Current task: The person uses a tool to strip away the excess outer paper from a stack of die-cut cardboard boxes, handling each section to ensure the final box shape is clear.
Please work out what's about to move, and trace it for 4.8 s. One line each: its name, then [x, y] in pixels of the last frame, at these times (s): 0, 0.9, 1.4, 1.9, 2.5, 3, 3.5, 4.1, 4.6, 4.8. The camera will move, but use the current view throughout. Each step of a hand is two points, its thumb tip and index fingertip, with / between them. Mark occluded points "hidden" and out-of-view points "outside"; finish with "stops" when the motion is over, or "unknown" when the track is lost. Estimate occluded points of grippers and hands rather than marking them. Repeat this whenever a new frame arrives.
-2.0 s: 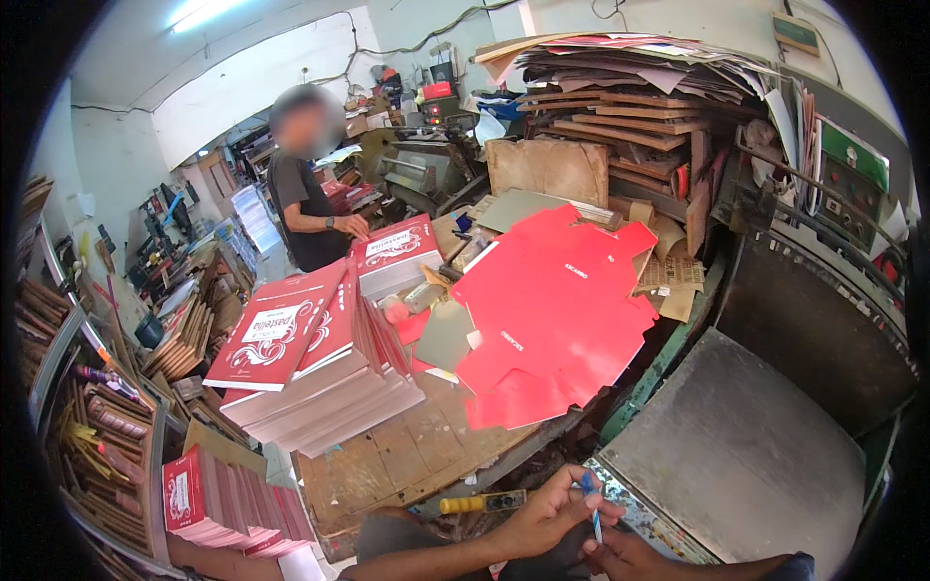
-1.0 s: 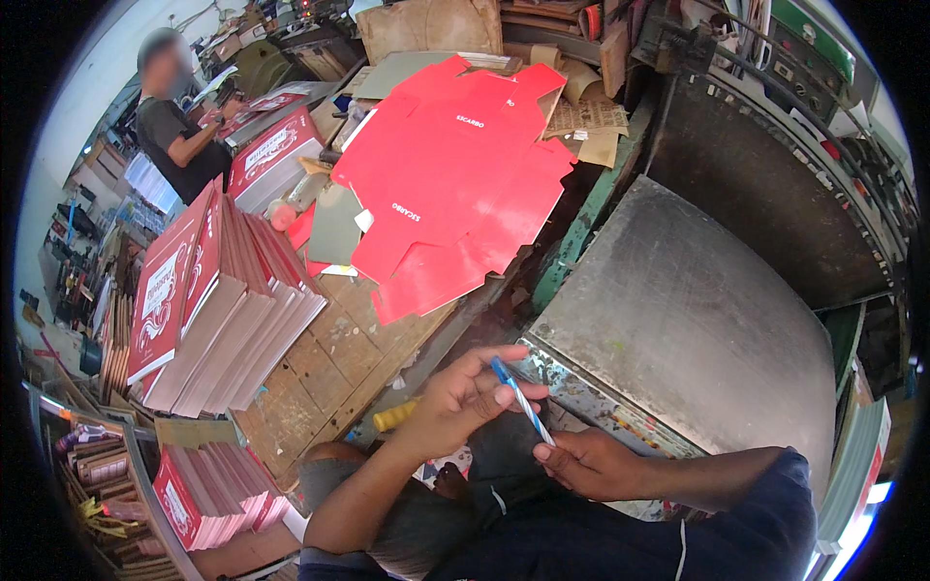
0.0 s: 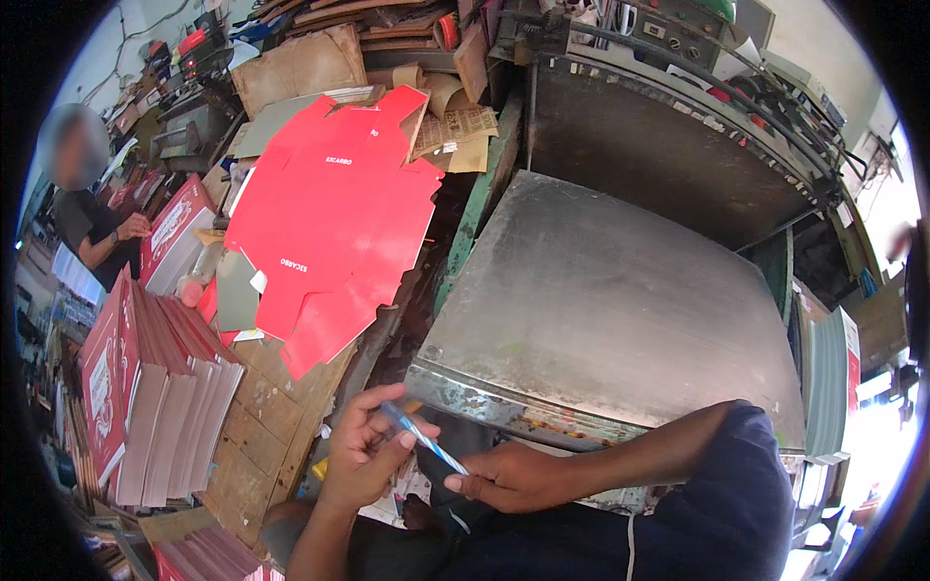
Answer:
blue and white pen: [424, 440] [428, 445] [443, 433] [440, 434] [441, 440] [444, 430] [432, 394] [426, 380] [422, 383] [437, 395]
left hand: [411, 438]/[394, 389] [416, 445]/[430, 430] [439, 445]/[446, 421] [428, 440]/[441, 432] [441, 455]/[445, 436] [442, 447]/[442, 430] [455, 435]/[441, 420] [448, 419]/[433, 403] [443, 421]/[431, 406] [459, 431]/[433, 421]
right hand: [458, 487]/[466, 489] [461, 489]/[480, 494] [473, 479]/[487, 492] [472, 476]/[493, 493] [468, 481]/[499, 495] [475, 473]/[500, 486] [477, 451]/[506, 464] [481, 438]/[507, 449] [476, 463]/[496, 470] [477, 473]/[496, 483]

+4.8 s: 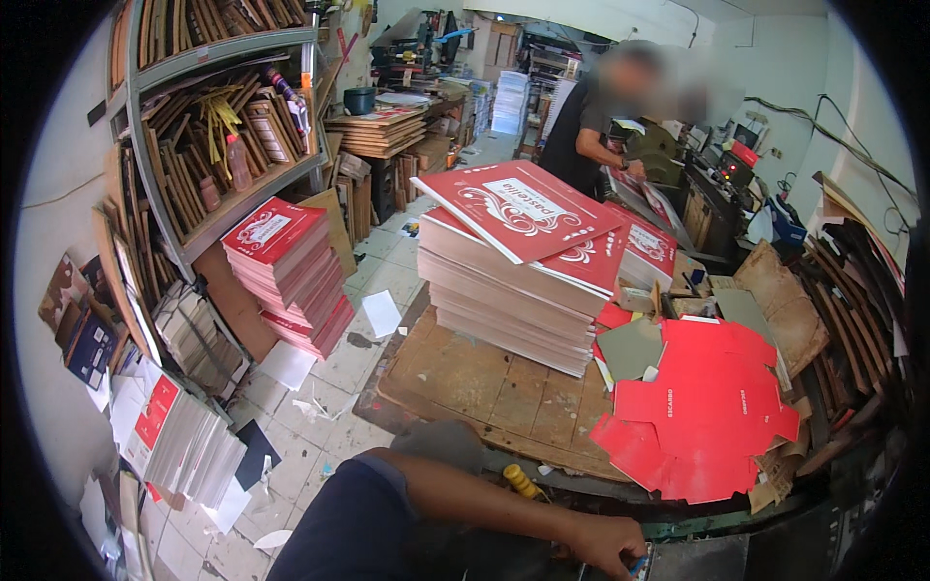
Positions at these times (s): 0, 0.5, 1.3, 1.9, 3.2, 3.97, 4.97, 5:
blue and white pen: [639, 566] [642, 574] hidden hidden outside hidden hidden hidden
left hand: outside/[612, 568] outside/[652, 574] outside outside [594, 577]/[604, 561] [612, 508]/[614, 500] [601, 505]/[607, 496] [601, 506]/[607, 497]
right hand: outside outside outside outside outside outside/[514, 580] [505, 577]/[502, 571] [505, 576]/[502, 571]

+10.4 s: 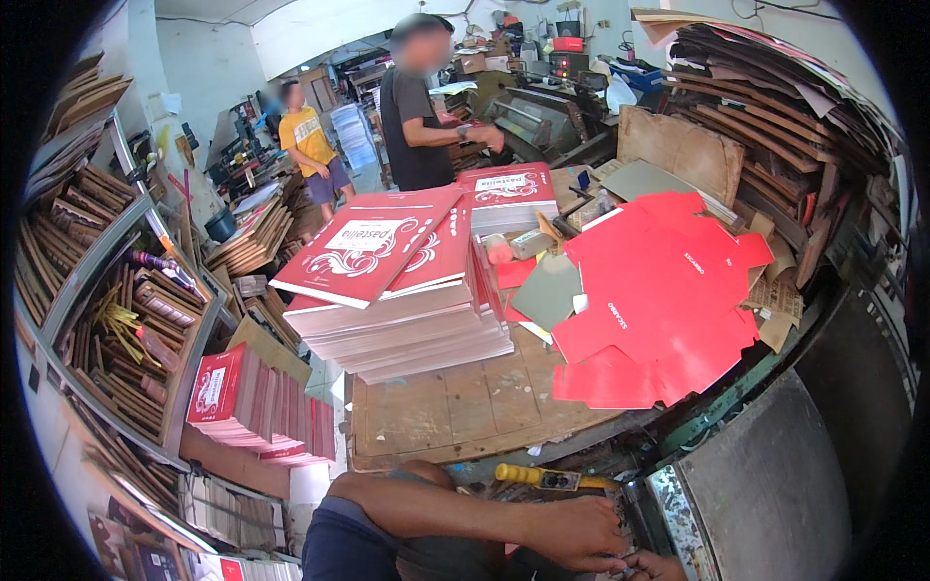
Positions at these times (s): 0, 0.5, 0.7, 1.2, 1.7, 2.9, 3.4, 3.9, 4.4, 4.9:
blue and white pen: hidden hidden [615, 567] [616, 567] hidden [621, 486] [516, 363] [519, 355] [535, 355] [537, 357]
left hand: [615, 568]/[603, 553] [621, 571]/[602, 553] [611, 579]/[604, 559] [614, 576]/[603, 559] outside/[606, 568] [604, 473]/[605, 463] [526, 365]/[519, 354] [533, 362]/[517, 355] [546, 365]/[534, 360] [538, 366]/[527, 362]
right hand: [631, 569]/[619, 569] [630, 569]/[616, 571] [630, 568]/[616, 570] [631, 569]/[617, 570] [639, 566]/[629, 569] [635, 556]/[638, 529] [629, 562]/[629, 533] [623, 569]/[620, 545] stops

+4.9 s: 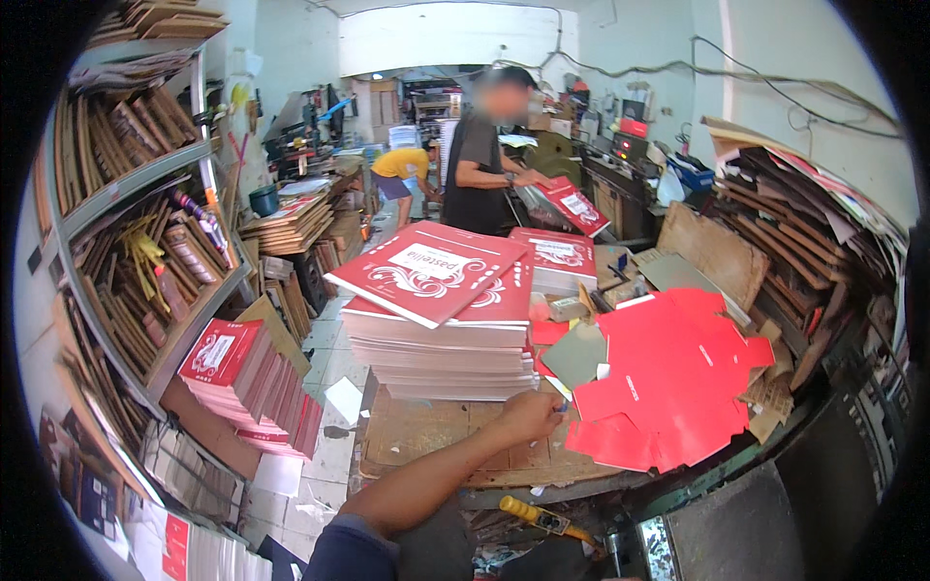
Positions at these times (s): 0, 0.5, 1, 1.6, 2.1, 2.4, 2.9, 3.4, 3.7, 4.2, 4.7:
blue and white pen: [561, 408] [564, 402] [569, 412] [563, 414] [558, 414] [563, 421] [560, 413] [544, 411] [556, 401] [544, 401] [546, 374]
left hand: [561, 416]/[551, 411] [568, 411]/[559, 406] [575, 423]/[563, 420] [567, 422]/[555, 422] [576, 419]/[555, 417] [570, 433]/[549, 428] [567, 421]/[549, 415] [554, 414]/[537, 417] [564, 411]/[548, 417] [541, 413]/[529, 414] [553, 403]/[541, 413]

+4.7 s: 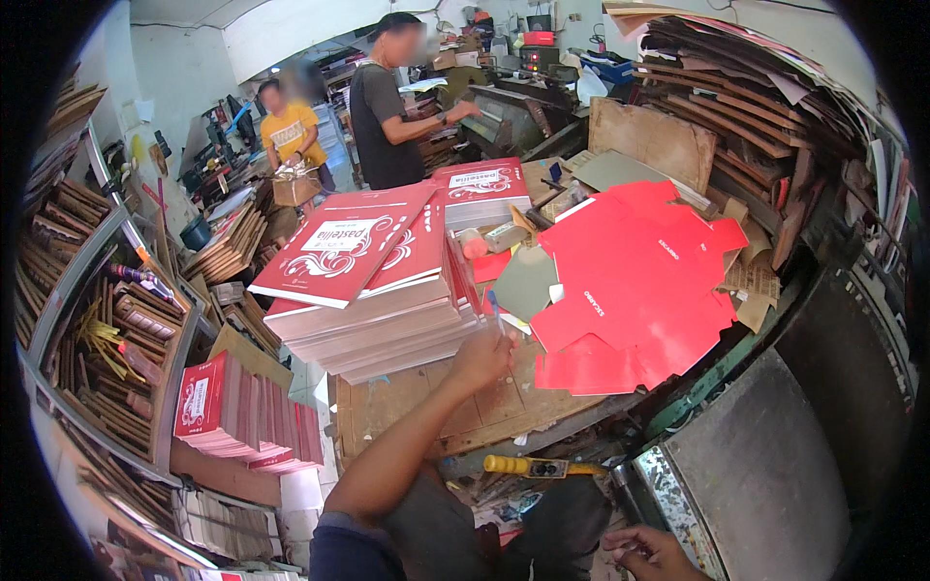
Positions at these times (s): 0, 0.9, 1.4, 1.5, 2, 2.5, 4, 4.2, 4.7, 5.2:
blue and white pen: [497, 311] [521, 323] [517, 318] [513, 330] [495, 315] hidden [471, 329] [464, 331] [455, 334] [454, 329]
left hand: [512, 340]/[505, 353] [526, 346]/[518, 354] [521, 343]/[512, 355] [519, 351]/[508, 365] [500, 352]/[491, 357] [492, 345]/[486, 352] [481, 355]/[469, 364] [478, 357]/[468, 367] [483, 331]/[476, 351] [480, 326]/[469, 349]
right hand: [621, 551]/[611, 534] [629, 542]/[621, 530] [631, 540]/[626, 523] [631, 538]/[627, 520] [632, 533]/[624, 521] [632, 530]/[626, 518] [621, 552]/[611, 536] stops

